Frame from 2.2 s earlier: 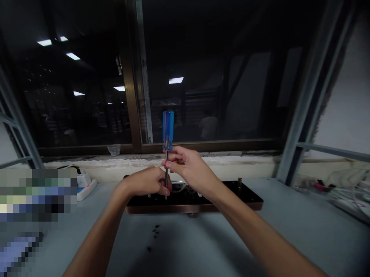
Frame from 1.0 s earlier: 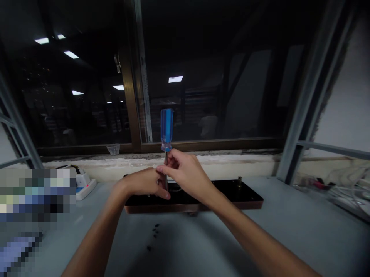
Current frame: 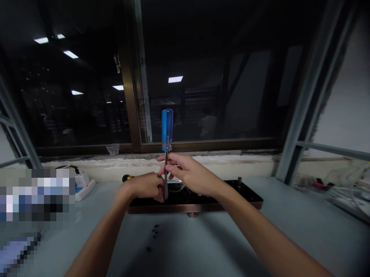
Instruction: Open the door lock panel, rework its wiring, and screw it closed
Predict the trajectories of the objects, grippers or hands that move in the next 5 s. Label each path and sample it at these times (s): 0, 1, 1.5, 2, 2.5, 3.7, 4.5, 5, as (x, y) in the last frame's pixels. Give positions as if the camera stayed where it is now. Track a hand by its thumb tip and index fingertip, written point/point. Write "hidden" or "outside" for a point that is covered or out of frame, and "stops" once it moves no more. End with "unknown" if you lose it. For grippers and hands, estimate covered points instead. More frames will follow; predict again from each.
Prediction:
blue-handled screwdriver: (166, 151) (166, 151) (169, 151) (171, 150) (170, 151) (173, 152) (184, 143) (185, 143)
right hand: (165, 166)/(156, 163) (164, 167)/(160, 163) (168, 165)/(162, 161) (170, 165)/(165, 159) (167, 166)/(165, 161) (167, 166)/(169, 161) (174, 156)/(180, 152) (175, 155)/(180, 151)

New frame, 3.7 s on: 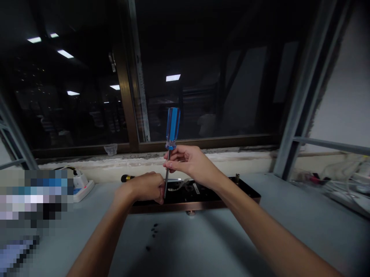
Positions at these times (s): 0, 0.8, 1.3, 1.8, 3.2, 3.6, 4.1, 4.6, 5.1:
blue-handled screwdriver: (169, 151) (181, 142) (182, 142) (177, 146) (161, 151) (162, 150) (166, 150) (163, 151) (167, 150)
left hand: (158, 202)/(161, 204) (162, 201)/(159, 202) (164, 201)/(157, 199) (164, 202)/(158, 198) (161, 201)/(156, 198) (158, 200)/(157, 200) (168, 198)/(165, 197) (168, 198)/(166, 195) (165, 199)/(169, 195)
right hand: (164, 165)/(166, 161) (171, 155)/(177, 151) (172, 154)/(177, 150) (169, 159)/(172, 155) (159, 164)/(158, 166) (160, 162)/(151, 158) (155, 162)/(166, 162) (157, 167)/(167, 167) (162, 165)/(162, 167)

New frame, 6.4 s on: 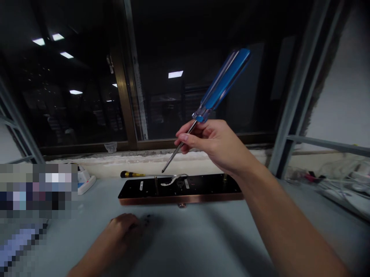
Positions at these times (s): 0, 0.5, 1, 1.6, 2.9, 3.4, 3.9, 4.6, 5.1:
blue-handled screwdriver: (198, 119) (258, 89) (251, 94) (250, 96) (182, 138) (175, 146) (178, 146) (174, 144) (172, 145)
small black screw: hidden hidden (166, 134) (155, 134) (176, 187) (174, 191) stops
left hand: (138, 226)/(140, 234) (150, 152)/(149, 152) (156, 129)/(155, 128) (154, 134)/(154, 134) (175, 190)/(179, 190) (173, 191)/(177, 191) (177, 190)/(180, 188) (181, 187)/(179, 185) (181, 185)/(180, 183)
right hand: (178, 136)/(179, 138) (219, 103)/(219, 105) (216, 101)/(215, 103) (218, 101)/(217, 102) (173, 151)/(175, 154) (169, 159)/(170, 160) (167, 159)/(177, 162) (164, 158)/(177, 160) (166, 158)/(173, 160)

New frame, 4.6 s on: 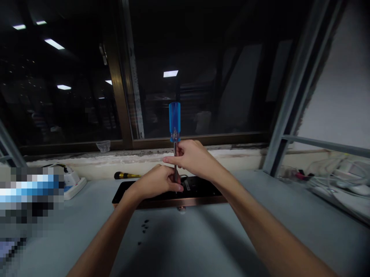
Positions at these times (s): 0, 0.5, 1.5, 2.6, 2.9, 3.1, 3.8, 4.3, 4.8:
blue-handled screwdriver: (175, 143) (173, 144) (250, 100) (277, 87) (314, 78) (323, 75) (290, 88) (285, 90) (276, 100)
small black screw: hidden hidden hidden hidden (149, 116) (150, 121) (160, 122) (162, 130) (159, 128)
right hand: (164, 159)/(178, 161) (167, 159)/(174, 160) (223, 95)/(212, 112) (252, 79)/(231, 103) (283, 61)/(247, 94) (293, 53)/(248, 91) (266, 71)/(234, 98) (254, 80)/(235, 109) (240, 92)/(229, 114)

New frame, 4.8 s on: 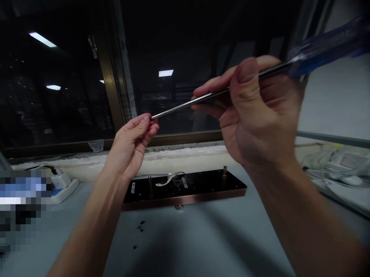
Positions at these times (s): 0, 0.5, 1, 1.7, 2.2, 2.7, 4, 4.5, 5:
blue-handled screwdriver: (287, 67) (225, 94) (184, 134) (179, 136) (182, 136) (179, 137) (273, 108) (271, 106) (216, 131)
small black screw: (150, 119) (174, 160) (181, 187) (181, 187) (181, 187) (182, 187) hidden hidden hidden
left hand: (148, 120)/(150, 117) (179, 167)/(179, 166) (181, 191)/(182, 191) (187, 176)/(182, 177) (188, 175)/(183, 174) (185, 176)/(186, 178) unknown
right hand: (241, 66)/(229, 92) (198, 103)/(202, 120) (170, 146)/(179, 156) (166, 146)/(182, 155) (169, 154)/(185, 155) (174, 155)/(178, 153) (251, 69)/(231, 104) (237, 70)/(226, 108) (174, 113)/(182, 154)

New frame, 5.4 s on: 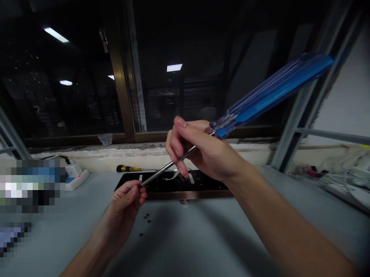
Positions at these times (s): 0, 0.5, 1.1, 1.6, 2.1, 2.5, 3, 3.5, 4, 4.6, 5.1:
blue-handled screwdriver: (215, 132) (214, 131) (231, 114) (221, 128) (206, 128) (205, 127) (210, 128) (204, 128) (213, 128) (207, 128) (213, 128)
small black screw: (140, 185) (144, 189) (183, 180) (202, 181) stops
left hand: (143, 188)/(139, 183) (146, 191)/(144, 187) (158, 197)/(162, 185) (157, 222)/(162, 230) (137, 224)/(146, 229) (139, 220)/(143, 232) (139, 216)/(147, 221) (142, 216)/(146, 221) (141, 216)/(145, 220) (142, 216)/(146, 218) (141, 217)/(146, 217)
right hand: (172, 119)/(183, 157) (166, 124)/(182, 160) (190, 117)/(210, 143) (194, 131)/(212, 145) (195, 148)/(199, 150) (193, 152)/(204, 150) (202, 152)/(200, 151) (194, 154)/(203, 153) (204, 151)/(201, 150) (196, 152)/(200, 151) (203, 150)/(198, 148)

